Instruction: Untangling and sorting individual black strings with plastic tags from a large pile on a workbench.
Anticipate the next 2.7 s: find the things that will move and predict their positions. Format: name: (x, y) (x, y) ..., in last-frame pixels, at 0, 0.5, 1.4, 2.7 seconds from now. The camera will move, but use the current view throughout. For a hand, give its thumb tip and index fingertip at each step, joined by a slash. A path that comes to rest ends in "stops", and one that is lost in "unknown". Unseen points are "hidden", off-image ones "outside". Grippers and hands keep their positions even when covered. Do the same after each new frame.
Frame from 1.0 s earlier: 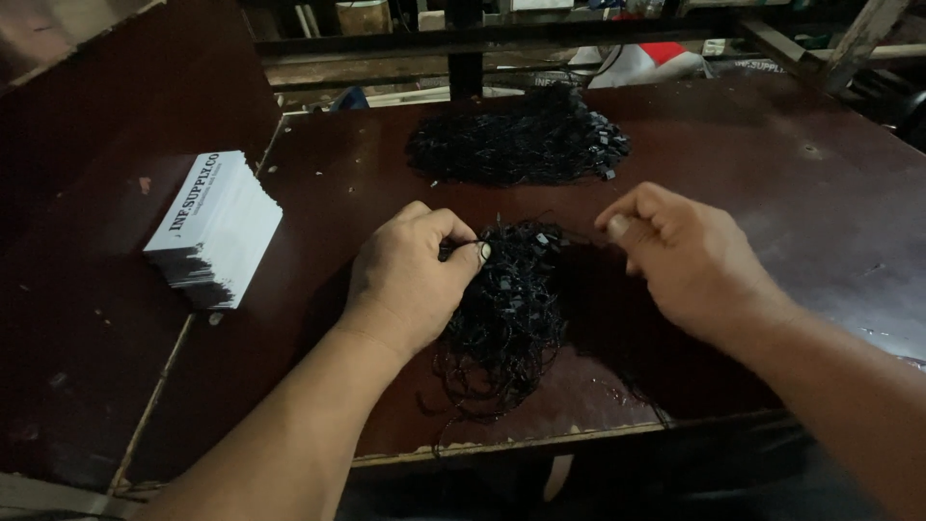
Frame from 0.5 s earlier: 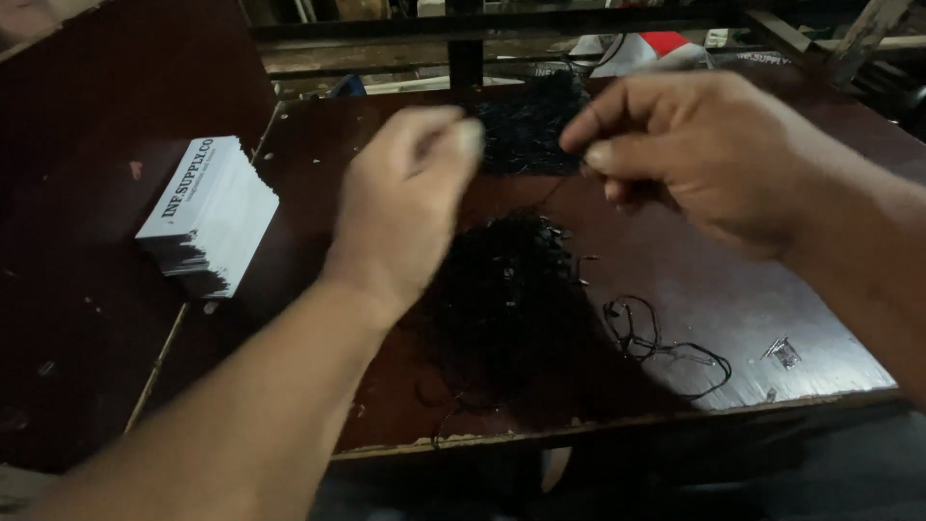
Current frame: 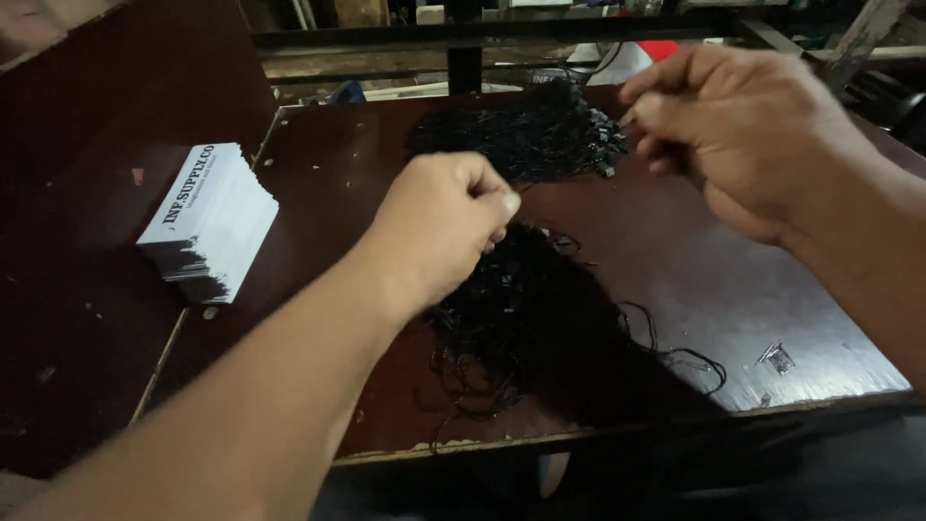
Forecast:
single black string with plastic tag: (567, 159) (562, 147) (579, 162) (519, 170)
left hand: (508, 200)/(510, 219) (447, 172)/(447, 197) (506, 171)/(510, 197) (416, 167)/(414, 188)
right hand: (642, 104)/(630, 97) (690, 116)/(706, 119) (666, 157)/(662, 166) (625, 166)/(617, 175)

